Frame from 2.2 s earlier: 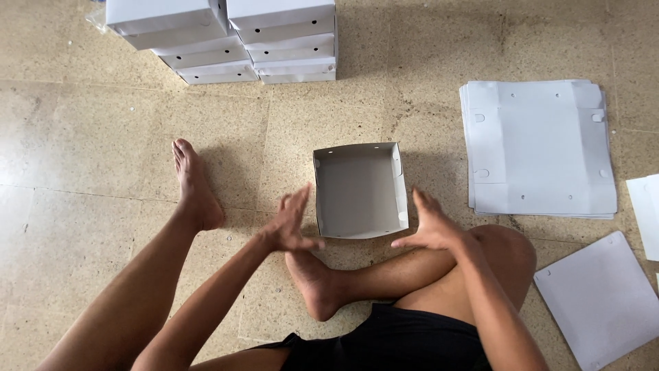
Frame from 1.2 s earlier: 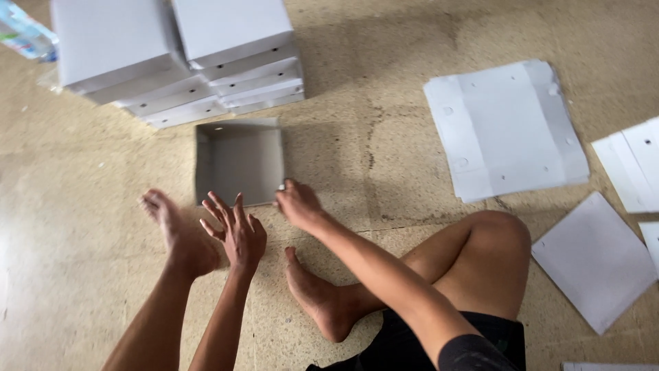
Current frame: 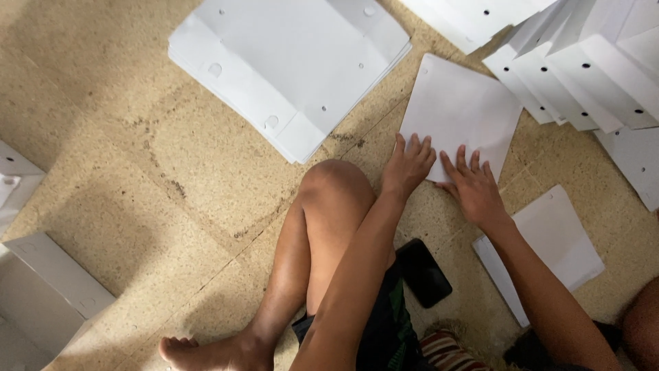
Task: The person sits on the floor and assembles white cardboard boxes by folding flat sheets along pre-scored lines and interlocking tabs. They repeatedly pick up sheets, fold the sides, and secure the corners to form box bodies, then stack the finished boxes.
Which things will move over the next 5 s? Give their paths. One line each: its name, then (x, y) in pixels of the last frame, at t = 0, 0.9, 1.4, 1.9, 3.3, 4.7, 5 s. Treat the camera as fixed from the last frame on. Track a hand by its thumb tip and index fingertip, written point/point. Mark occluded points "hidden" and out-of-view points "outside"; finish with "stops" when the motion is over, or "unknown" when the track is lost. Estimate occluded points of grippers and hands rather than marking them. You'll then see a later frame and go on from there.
white cardboard lid sheet: (460, 120) (460, 120) (444, 131) (447, 129) (457, 95) (161, 225) (147, 241)
left hand: (416, 169)/(432, 152) (416, 177)/(426, 161) (408, 179)/(411, 160) (411, 188)/(413, 176) (417, 193)/(418, 166) (211, 267)/(214, 258) (208, 262)/(210, 258)
right hand: (439, 181)/(440, 149) (501, 131)/(511, 116) (509, 114)/(519, 102) (435, 194)/(434, 166) (486, 156)/(481, 127) (206, 232)/(216, 217) (210, 237)/(213, 222)

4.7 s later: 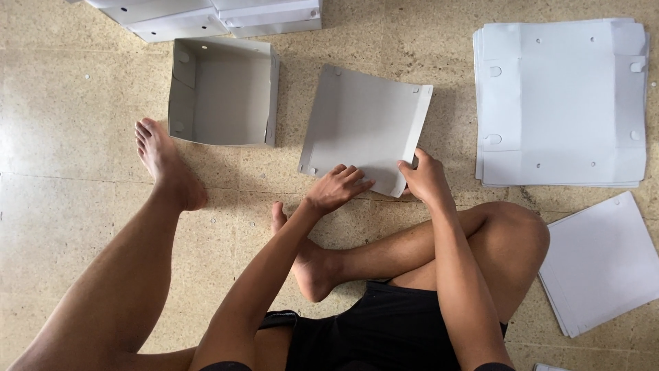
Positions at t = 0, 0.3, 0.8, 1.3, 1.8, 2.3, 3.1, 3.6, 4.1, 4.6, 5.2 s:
white cardboard lid sheet: (364, 130) (347, 130) (339, 131) (352, 168) (345, 168) (348, 170) (350, 171) (349, 172) (349, 172) (346, 171) (362, 156)
left hand: (361, 187)/(370, 184) (364, 183)/(366, 181) (381, 167)/(384, 162) (416, 141)/(411, 139) (403, 148)/(404, 142) (397, 141)/(398, 138) (402, 147)/(400, 146) (393, 144)/(398, 140) (399, 145)/(400, 139) (391, 146)/(395, 140) (399, 190)/(400, 161)
right hand: (398, 164)/(404, 161) (397, 170)/(401, 162) (402, 155)/(407, 149) (412, 151)/(412, 135) (407, 147)/(408, 140) (406, 146)/(406, 137) (410, 142)/(416, 131) (403, 144)/(410, 136) (404, 147)/(409, 137) (407, 153)/(403, 140) (422, 143)/(423, 137)

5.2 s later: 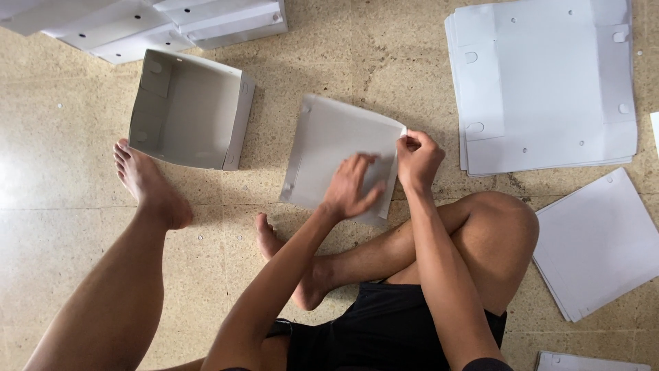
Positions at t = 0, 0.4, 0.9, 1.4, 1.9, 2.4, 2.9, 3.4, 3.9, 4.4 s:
white cardboard lid sheet: (343, 158) (341, 141) (327, 115) (334, 109) (316, 117) (316, 118) (317, 118) (313, 120) (317, 124) (351, 117)
left hand: (382, 190)/(381, 159) (377, 212)/(376, 199) (365, 179)/(363, 182) (364, 169)/(363, 170) (364, 153)/(365, 153) (361, 155)/(360, 154) (364, 160)/(363, 154) (364, 156)/(362, 155) (366, 161)/(369, 158) (349, 199)/(345, 172)
right hand: (403, 138)/(404, 132) (387, 154)/(395, 152) (373, 164)/(381, 154) (377, 160)/(387, 145) (368, 159)/(371, 146) (366, 160)/(374, 145) (367, 161)/(375, 146) (364, 155)/(367, 152) (371, 155)/(374, 153) (411, 144)/(412, 144)

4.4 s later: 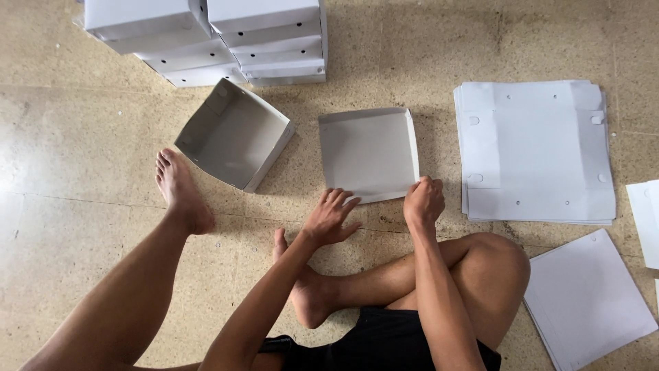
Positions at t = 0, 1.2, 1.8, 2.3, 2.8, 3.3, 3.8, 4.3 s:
white cardboard lid sheet: (369, 156) (355, 158) (339, 163) (339, 170) (341, 165) (352, 199) (352, 207) (351, 207)
left hand: (360, 226)/(359, 201) (372, 221)/(374, 204) (374, 201)/(372, 201) (390, 190)/(390, 188) (372, 174)/(382, 160) (376, 182)/(390, 160) (398, 181)/(392, 168) (390, 184)/(391, 182)
right hand: (418, 185)/(419, 186) (387, 203)/(392, 197) (384, 193)/(383, 186) (399, 192)/(393, 182) (395, 188)/(394, 180) (400, 185)/(403, 174) (401, 180)/(400, 178) (398, 177)/(397, 178)

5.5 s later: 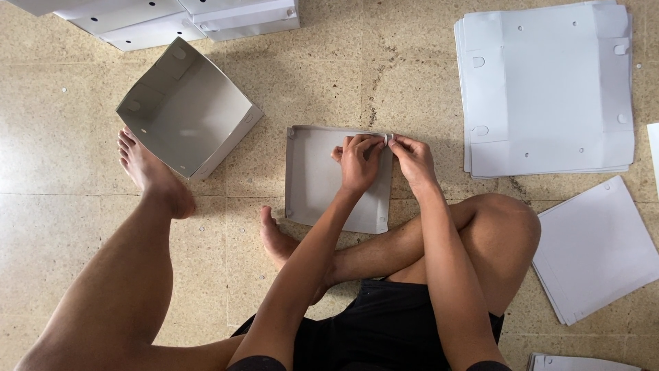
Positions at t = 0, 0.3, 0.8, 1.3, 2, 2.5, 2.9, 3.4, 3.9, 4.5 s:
white cardboard lid sheet: (339, 179) (338, 180) (337, 181) (360, 131) (350, 108) (352, 93) (337, 99) stops
left hand: (383, 144)/(384, 142) (384, 144)/(383, 142) (380, 149)/(383, 144) (380, 210)/(387, 191) (368, 174)/(364, 174) (367, 160)/(367, 156) (368, 155)/(374, 144) (364, 151)/(370, 145) stops
right hand: (388, 141)/(385, 137) (386, 144)/(388, 140) (386, 146)/(385, 142) (423, 133)/(425, 134) (374, 157)/(376, 159) (369, 157)/(373, 152) (374, 155)/(375, 147) (372, 152)/(380, 141) stops

